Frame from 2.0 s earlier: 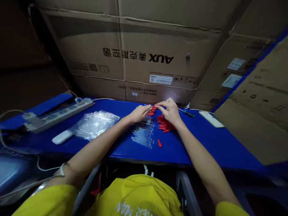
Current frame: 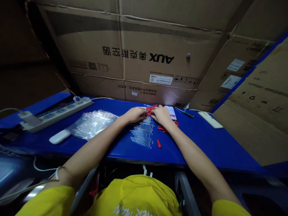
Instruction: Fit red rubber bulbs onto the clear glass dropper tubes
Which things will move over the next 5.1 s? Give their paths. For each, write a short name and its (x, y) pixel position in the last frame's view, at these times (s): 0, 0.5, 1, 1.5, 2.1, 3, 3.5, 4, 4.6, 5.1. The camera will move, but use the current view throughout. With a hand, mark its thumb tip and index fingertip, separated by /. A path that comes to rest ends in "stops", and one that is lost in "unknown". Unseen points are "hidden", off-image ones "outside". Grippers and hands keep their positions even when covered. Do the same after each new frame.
red rubber bulb: (151, 113) (152, 110) (150, 109) (151, 107) (171, 95) (158, 105) (153, 109) (154, 106) (151, 109) (152, 109)
left hand: (145, 117)/(146, 117) (146, 109)/(147, 105) (149, 111)/(148, 111) (148, 110)/(148, 112) (144, 106)/(142, 109) (146, 115)/(147, 113) (147, 116)/(147, 116) (147, 115)/(147, 115) (148, 110)/(148, 111) (148, 112)/(150, 113)
right hand: (152, 115)/(152, 115) (154, 112)/(153, 110) (151, 111)/(150, 110) (153, 108)/(152, 108) (174, 95)/(171, 98) (160, 114)/(161, 114) (155, 111)/(152, 107) (156, 107)/(154, 106) (152, 111)/(152, 109) (154, 109)/(155, 110)

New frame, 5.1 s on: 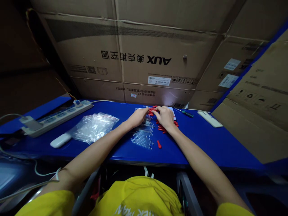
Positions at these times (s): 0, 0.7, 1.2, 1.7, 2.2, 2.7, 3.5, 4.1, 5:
red rubber bulb: (152, 110) (153, 107) (176, 93) (149, 108) (151, 111) (151, 111) hidden hidden hidden
clear glass dropper tube: hidden (149, 109) (141, 108) hidden hidden hidden hidden hidden hidden
left hand: (148, 113)/(149, 114) (150, 109)/(149, 113) (141, 108)/(142, 111) (150, 105)/(153, 110) (150, 112)/(151, 114) (148, 115)/(145, 118) (148, 106)/(148, 103) (152, 115)/(150, 116) (150, 115)/(150, 118)
right hand: (153, 110)/(154, 111) (157, 104)/(156, 108) (176, 93)/(176, 99) (148, 111)/(149, 112) (153, 112)/(151, 112) (156, 115)/(155, 117) (163, 109)/(164, 112) (154, 116)/(154, 117) (154, 116)/(154, 117)

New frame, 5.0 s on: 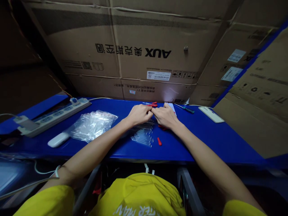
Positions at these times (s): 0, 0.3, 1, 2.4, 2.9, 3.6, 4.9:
left hand: (150, 112)/(149, 115) (151, 113)/(151, 111) (152, 114)/(152, 112) (151, 112)/(146, 120) (149, 107)/(143, 114) (148, 108)/(142, 115) (149, 114)/(142, 118)

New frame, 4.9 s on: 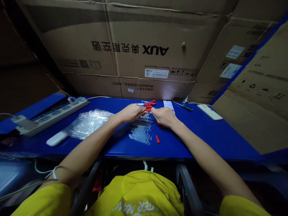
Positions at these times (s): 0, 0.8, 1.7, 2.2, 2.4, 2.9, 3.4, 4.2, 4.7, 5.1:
left hand: (147, 113)/(140, 117) (149, 110)/(143, 113) (145, 114)/(137, 116) (146, 113)/(139, 115) (148, 112)/(147, 111) (146, 112)/(148, 113) (147, 112)/(147, 116) (147, 111)/(146, 115) (147, 112)/(147, 115) (147, 110)/(148, 113)

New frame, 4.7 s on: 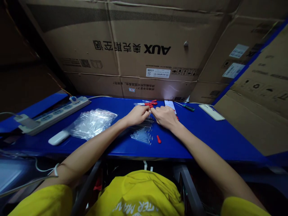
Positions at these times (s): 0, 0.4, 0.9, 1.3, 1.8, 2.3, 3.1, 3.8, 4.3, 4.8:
red rubber bulb: hidden hidden hidden hidden hidden (150, 110) (151, 105) (149, 96) (148, 104) (149, 107)
clear glass dropper tube: hidden hidden hidden hidden hidden (145, 110) (146, 104) (141, 99) (142, 104) (144, 108)
left hand: (148, 112)/(148, 115) (149, 110)/(149, 113) (147, 111)/(147, 116) (147, 112)/(148, 115) (149, 111)/(150, 115) (146, 114)/(146, 116) (147, 105)/(144, 110) (140, 100)/(138, 105) (149, 107)/(147, 103) (145, 111)/(145, 112)
right hand: (153, 112)/(153, 112) (155, 111)/(153, 110) (152, 112)/(151, 111) (150, 112)/(152, 112) (152, 112)/(154, 113) (153, 111)/(156, 111) (155, 108)/(156, 110) (166, 99)/(166, 101) (148, 103)/(149, 104) (150, 109)/(150, 108)

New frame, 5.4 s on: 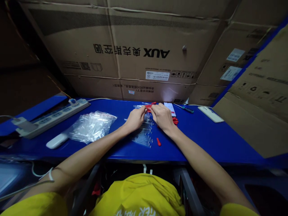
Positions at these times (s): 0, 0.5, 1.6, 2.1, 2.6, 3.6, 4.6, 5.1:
clear glass dropper tube: (144, 109) hidden hidden hidden hidden (145, 109) (137, 102) (147, 110)
left hand: (146, 111)/(147, 114) (147, 112)/(147, 112) (145, 113)/(146, 112) (148, 115)/(147, 119) (149, 115)/(147, 120) (146, 110)/(145, 113) (148, 107)/(152, 107) (152, 113)/(151, 118)
right hand: (150, 108)/(151, 113) (150, 110)/(148, 111) (150, 112)/(147, 110) (150, 115)/(150, 115) (151, 116)/(150, 115) (151, 106)/(154, 114) (147, 109)/(146, 112) (151, 104)/(157, 112)

